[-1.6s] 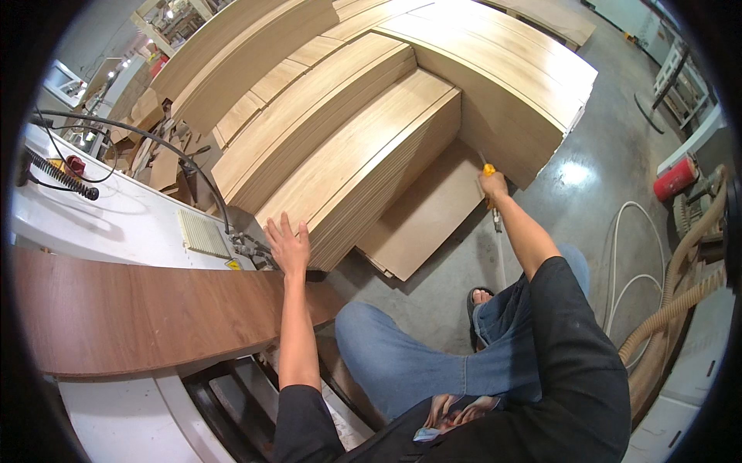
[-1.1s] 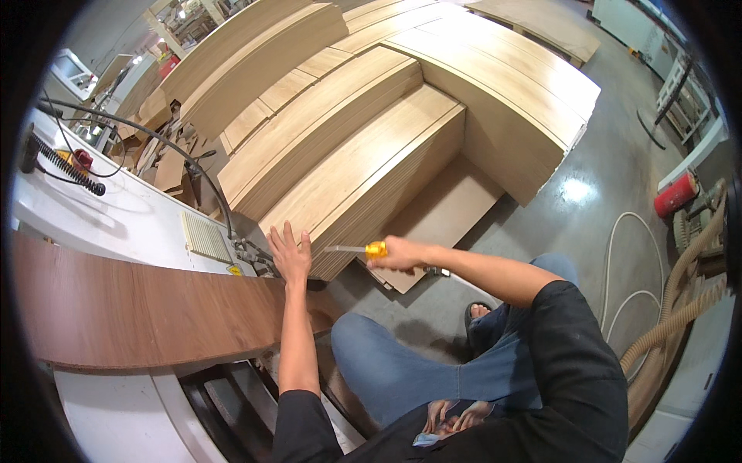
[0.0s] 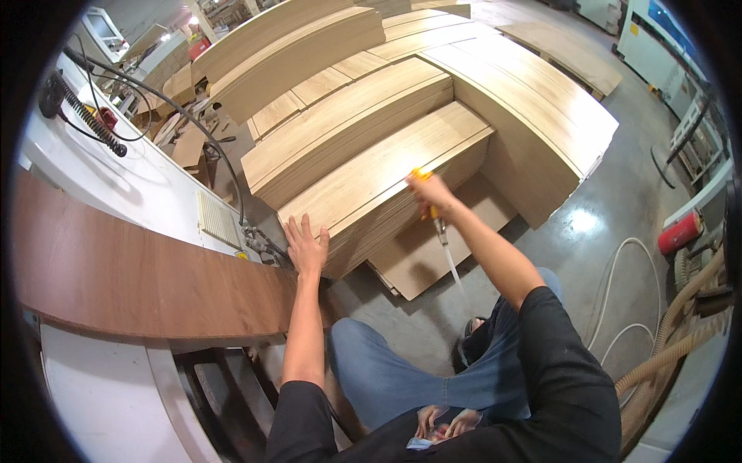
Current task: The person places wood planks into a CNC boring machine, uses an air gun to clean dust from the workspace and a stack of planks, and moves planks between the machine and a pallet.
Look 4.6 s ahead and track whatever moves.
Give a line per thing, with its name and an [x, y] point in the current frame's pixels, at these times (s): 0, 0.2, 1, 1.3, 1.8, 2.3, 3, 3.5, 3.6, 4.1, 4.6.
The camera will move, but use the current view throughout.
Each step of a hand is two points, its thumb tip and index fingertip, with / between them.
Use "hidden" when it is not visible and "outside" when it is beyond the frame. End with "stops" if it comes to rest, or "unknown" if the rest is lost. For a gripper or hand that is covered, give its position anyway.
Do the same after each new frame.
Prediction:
yellow air blow gun: [421, 177] [371, 237] [388, 202] [403, 204] [384, 209] [340, 253] [298, 303] [307, 315] [303, 308] [307, 312] [362, 306]
left hand: [324, 229]/[305, 215] [323, 227]/[302, 212] [326, 225]/[306, 211] [323, 225]/[306, 212] [319, 223]/[302, 210] [374, 268]/[343, 260] [292, 304]/[308, 309] [300, 315]/[317, 316] [295, 312]/[314, 312] [301, 313]/[317, 316] [355, 311]/[370, 319]
right hand: [405, 177]/[413, 191] [361, 254]/[376, 259] [375, 215]/[392, 222] [397, 217]/[416, 219] [371, 219]/[379, 221] [338, 268]/[336, 247] [366, 219]/[356, 191] stops

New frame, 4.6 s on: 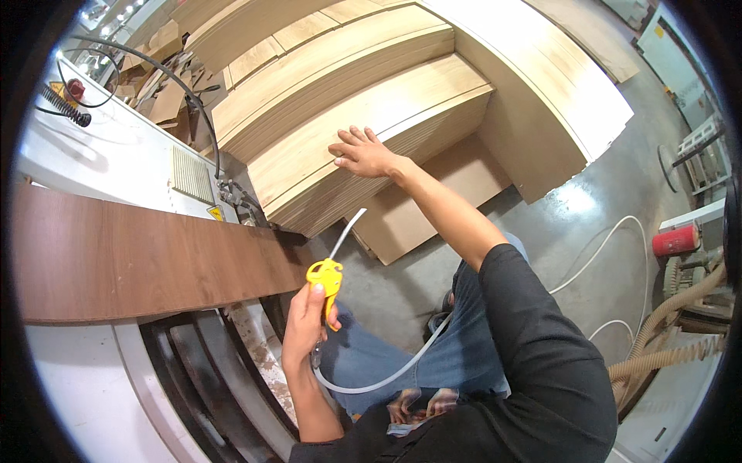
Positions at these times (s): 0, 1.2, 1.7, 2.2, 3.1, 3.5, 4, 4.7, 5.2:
yellow air blow gun: [326, 277] [528, 216] [562, 250] [579, 262] [649, 177] [500, 97] outside outside hidden
left hand: [317, 284]/[336, 290] [481, 329]/[494, 252] [291, 441]/[285, 412] [439, 402]/[422, 374] [381, 340]/[380, 338] [319, 437]/[307, 413] outside unknown
right hand: [336, 164]/[331, 147] [547, 200]/[527, 196] [585, 230]/[568, 245] [604, 241]/[590, 263] [676, 150]/[657, 169] [576, 52]/[493, 81] unknown

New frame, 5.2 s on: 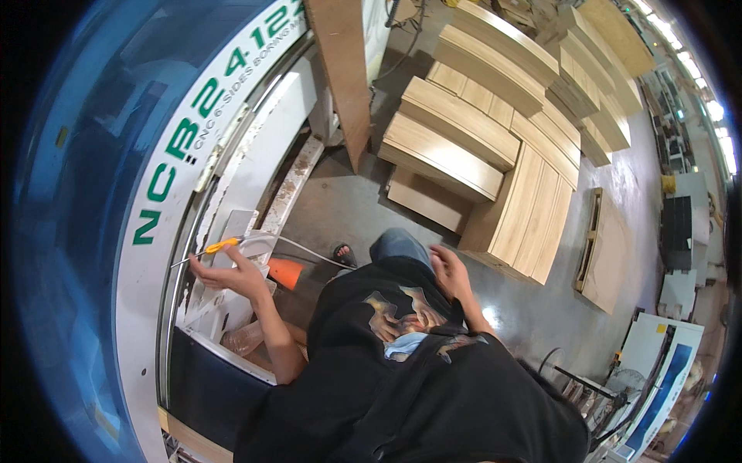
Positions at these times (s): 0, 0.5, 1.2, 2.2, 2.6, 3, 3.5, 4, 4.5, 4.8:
bundle of light wood planks: [443, 155] [443, 155] [443, 155] [443, 155] [441, 158] [437, 163] [440, 163] [429, 196] [438, 204] [436, 206]
left hand: [226, 243]/[190, 256] [418, 171]/[418, 162] [402, 189]/[396, 188] [390, 144]/[370, 139] [396, 140]/[385, 141] [389, 151]/[378, 152] [391, 143]/[380, 146] [373, 167]/[366, 175] [411, 170]/[386, 171] [418, 200]/[385, 202]
right hand: [433, 258]/[433, 247] [478, 211]/[473, 211] [491, 231]/[485, 235] [462, 214]/[457, 219] [457, 223]/[451, 228] [455, 220]/[450, 225] [456, 224]/[452, 230] [475, 207]/[460, 216] [484, 200]/[474, 199] [481, 193]/[468, 195]

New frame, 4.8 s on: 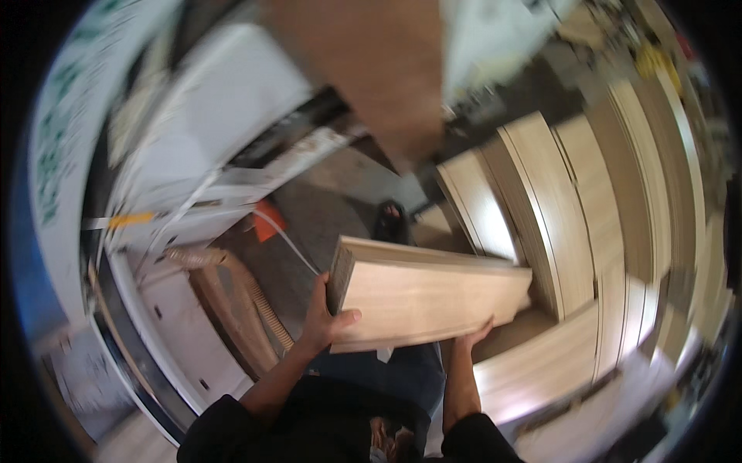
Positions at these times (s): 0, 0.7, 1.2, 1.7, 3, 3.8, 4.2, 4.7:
bundle of light wood planks: [429, 295] [291, 376] [210, 384] [179, 358] [170, 341] [172, 336] [166, 340] [181, 320]
left hand: [357, 314]/[335, 272] [260, 462]/[259, 439] outside/[295, 462] [250, 456]/[255, 439] [213, 437]/[219, 431] [206, 433]/[214, 427] [207, 435]/[212, 428] [202, 427]/[208, 421]
right hand: [495, 318]/[485, 304] [338, 303]/[330, 285] [156, 342]/[164, 340] [131, 323]/[143, 314] [160, 364]/[177, 352] [172, 381]/[183, 379] [149, 342]/[155, 341] [136, 324]/[140, 321]

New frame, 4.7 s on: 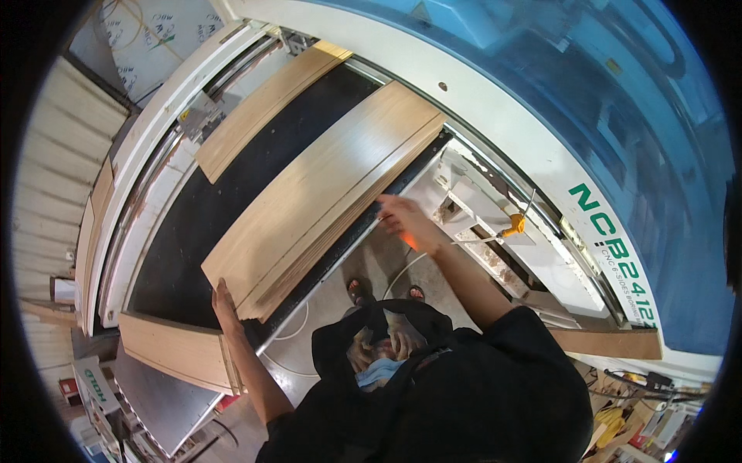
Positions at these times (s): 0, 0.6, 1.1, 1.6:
yellow air blow gun: [516, 225] [519, 220] [390, 281] [444, 226]
left hand: [220, 281]/[223, 277] [278, 189]/[263, 190] stops
right hand: [388, 206]/[381, 202] [510, 216]/[516, 211] [389, 282]/[392, 272] [434, 234]/[438, 242]

